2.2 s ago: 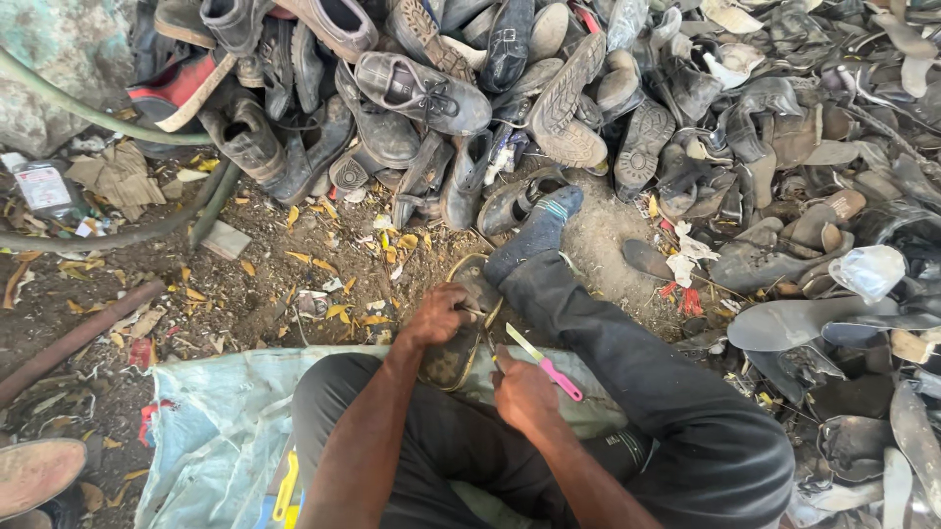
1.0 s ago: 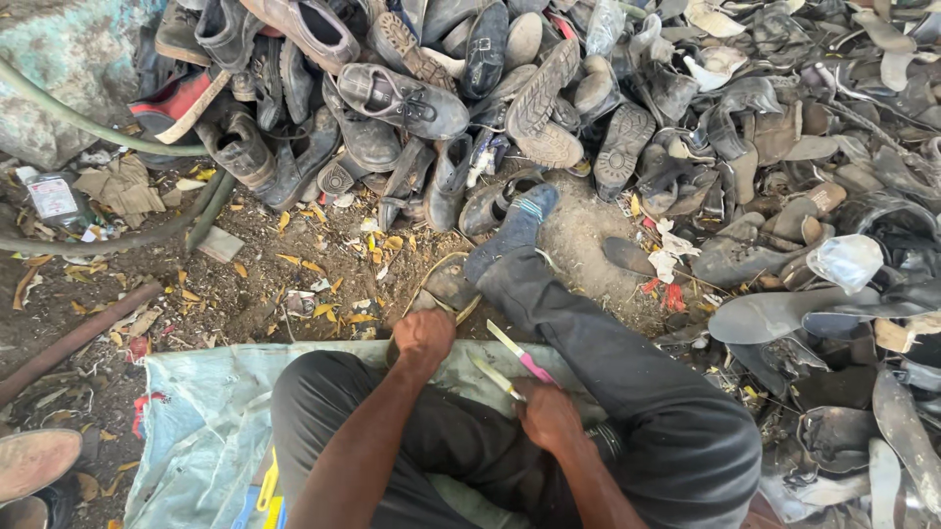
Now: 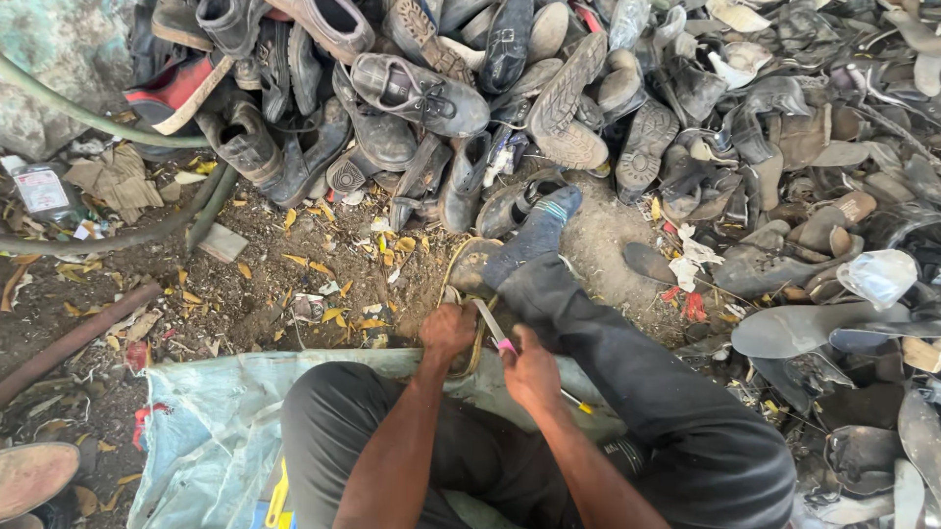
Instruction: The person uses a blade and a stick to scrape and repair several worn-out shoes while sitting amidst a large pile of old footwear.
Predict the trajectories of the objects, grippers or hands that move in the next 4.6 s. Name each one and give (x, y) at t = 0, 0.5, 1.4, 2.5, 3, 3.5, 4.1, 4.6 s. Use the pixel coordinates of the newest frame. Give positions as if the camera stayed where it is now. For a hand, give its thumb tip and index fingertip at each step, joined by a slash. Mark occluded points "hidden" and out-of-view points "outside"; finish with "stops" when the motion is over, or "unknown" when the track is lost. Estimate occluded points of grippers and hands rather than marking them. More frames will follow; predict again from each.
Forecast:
yellow-edged shoe sole with honeycomb holes: (465, 301) (470, 299) (472, 304) (466, 303) (465, 304) (471, 304) (466, 305) (444, 291)
pink-handled knife: (501, 341) (491, 336) (480, 339) (486, 372) (486, 364) (496, 367) (520, 400) (493, 385)
left hand: (473, 309)/(461, 316) (472, 303)/(461, 324) (461, 303)/(465, 314) (452, 294)/(449, 309) (456, 294)/(454, 313) (477, 298)/(458, 313) (452, 329)/(439, 332) (418, 293)/(400, 301)
right hand: (505, 349)/(511, 341) (494, 362)/(495, 349) (489, 358)/(488, 344) (491, 385)/(491, 366) (492, 374)/(493, 361) (500, 381)/(501, 374) (519, 410)/(518, 397) (492, 399)/(490, 388)

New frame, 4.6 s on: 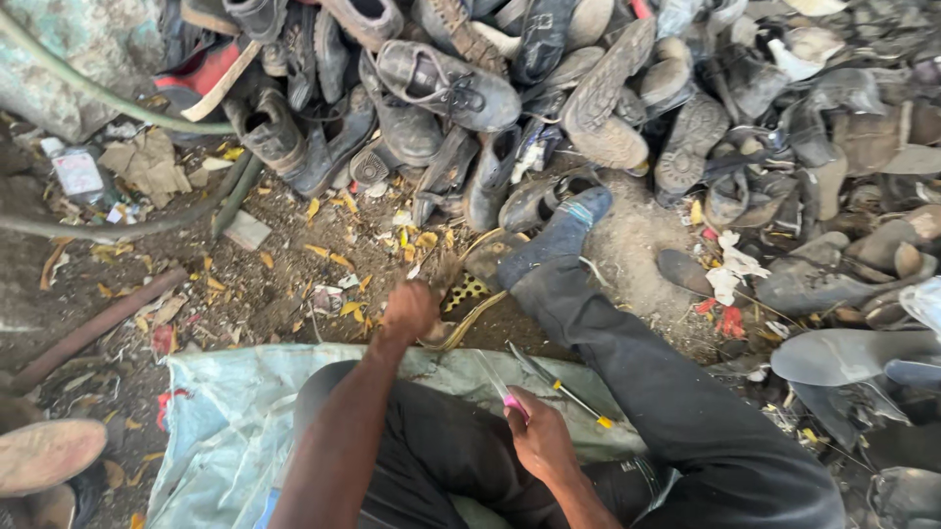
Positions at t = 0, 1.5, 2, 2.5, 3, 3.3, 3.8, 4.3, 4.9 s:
yellow-edged shoe sole with honeycomb holes: (466, 292) (470, 302) (468, 301) (471, 304) (479, 316) (480, 320) (496, 328) (503, 332) (506, 332)
pink-handled knife: (509, 398) (518, 401) (516, 402) (495, 375) (488, 366) (492, 376) (507, 414) (484, 440) (475, 418)
left hand: (439, 293)/(421, 300) (434, 357)/(449, 328) (439, 336)/(441, 325) (448, 348)/(449, 335) (469, 355)/(467, 351) (472, 364)/(468, 360) (498, 371)/(497, 363) (502, 376)/(501, 371) (496, 377)/(500, 371)
right hand: (508, 411)/(506, 399) (518, 413)/(518, 399) (516, 411)/(516, 396) (501, 390)/(496, 372) (488, 379)/(489, 352) (493, 394)/(492, 359) (503, 424)/(503, 399) (478, 440)/(472, 443) (466, 419)/(464, 417)

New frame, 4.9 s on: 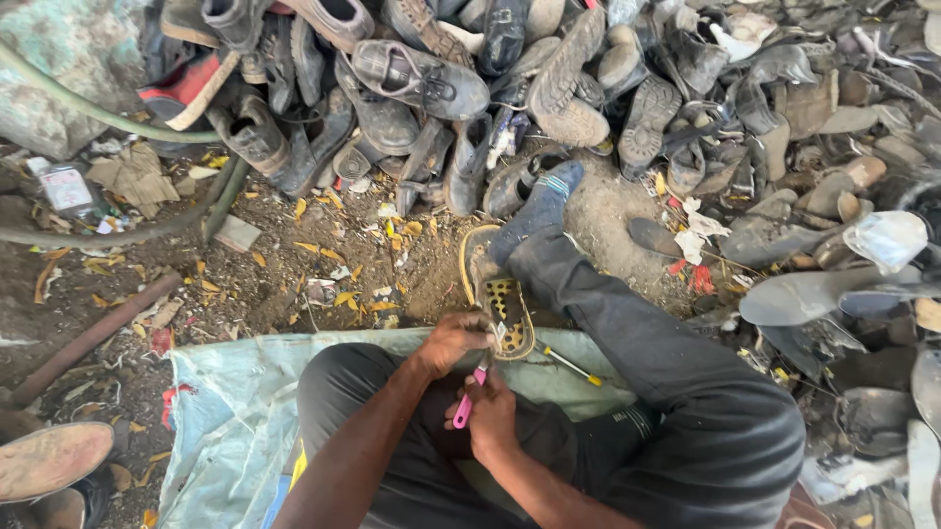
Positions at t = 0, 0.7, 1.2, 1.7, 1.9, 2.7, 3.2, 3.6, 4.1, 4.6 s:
pink-handled knife: (476, 381) (493, 403) (509, 353) (491, 343) (535, 342) (480, 288) (475, 293) (494, 315) (548, 326) (521, 329)
brown scrap of insole lining: (482, 329) (460, 339) (468, 346) (482, 353) (371, 292) (342, 220) stops
left hand: (491, 341)/(495, 336) (470, 350)/(449, 336) (460, 354)/(452, 348) (459, 365)/(455, 364) (415, 299)/(386, 292) (453, 296)/(444, 300) (457, 299)/(450, 302) (455, 307)/(445, 304) (479, 310)/(447, 307) (468, 332)/(461, 333)
right hand: (467, 383)/(466, 381) (487, 414)/(481, 402) (510, 359)/(503, 345) (504, 357)/(501, 353) (536, 350)/(535, 338) (495, 299)/(487, 290) (492, 304)/(482, 300) (499, 319)/(489, 310) (551, 337)/(548, 317) (525, 336)/(523, 319)

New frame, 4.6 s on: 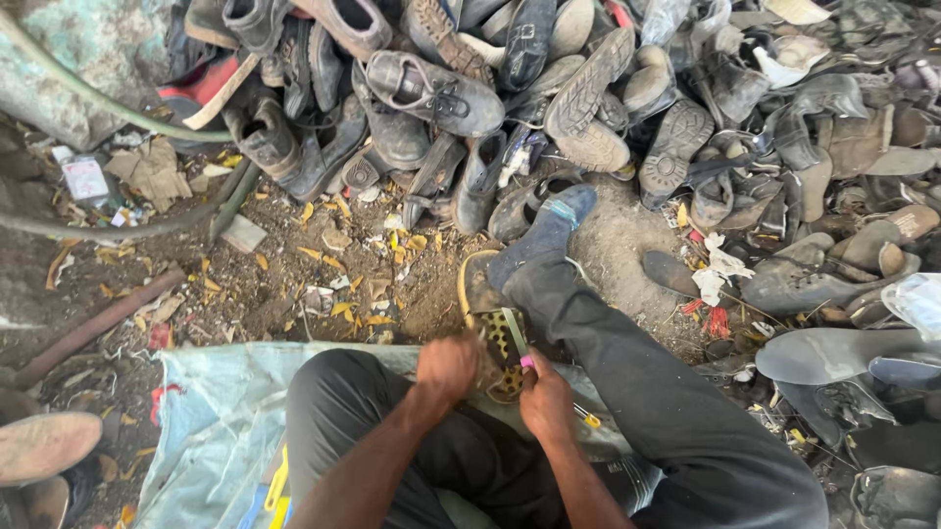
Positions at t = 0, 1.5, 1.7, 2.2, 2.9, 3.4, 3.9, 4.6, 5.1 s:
yellow-edged shoe sole with honeycomb holes: (494, 328) (469, 300) (431, 286) (404, 276) (494, 324) stops
pink-handled knife: (525, 359) (569, 335) (562, 336) (553, 341) (556, 337) (559, 342) (562, 371) (531, 365) (535, 388)
left hand: (471, 356)/(463, 356) (424, 334)/(439, 294) (383, 289)/(398, 255) (472, 281)/(429, 261) (522, 370)/(518, 335) (510, 333)/(507, 308) (504, 342)/(499, 316) (501, 346)/(496, 323) (499, 341)/(497, 334)
right hand: (528, 367)/(528, 348) (567, 352)/(575, 327) (561, 350)/(567, 328) (553, 357)/(557, 335) (554, 354)/(564, 328) (558, 354)/(568, 331) (563, 394)/(573, 384) (536, 374)/(541, 368) (542, 400)/(542, 381)

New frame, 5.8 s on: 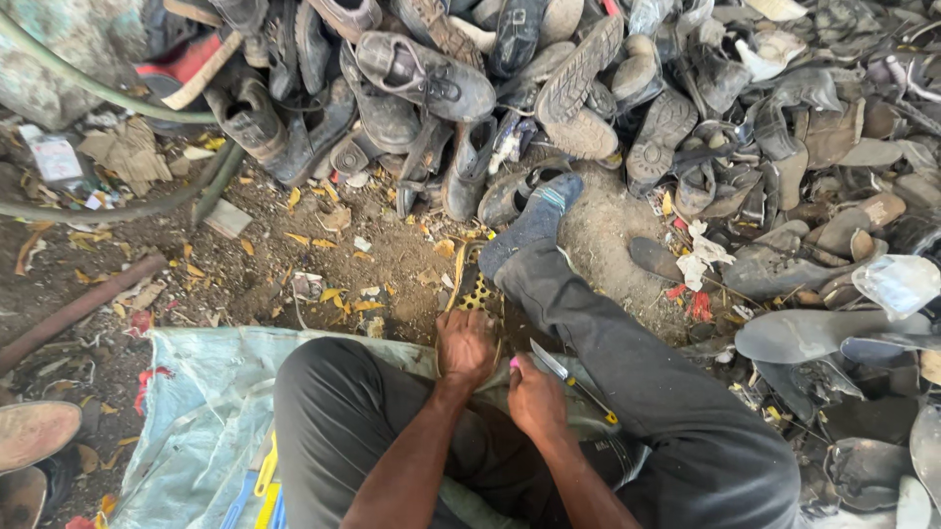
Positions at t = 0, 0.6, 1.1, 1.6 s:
pink-handled knife: (515, 363) (512, 359) (507, 357) (517, 395)
right hand: (516, 370)/(516, 363) (510, 365)/(513, 355) (510, 375)/(514, 370) (516, 405)/(521, 388)

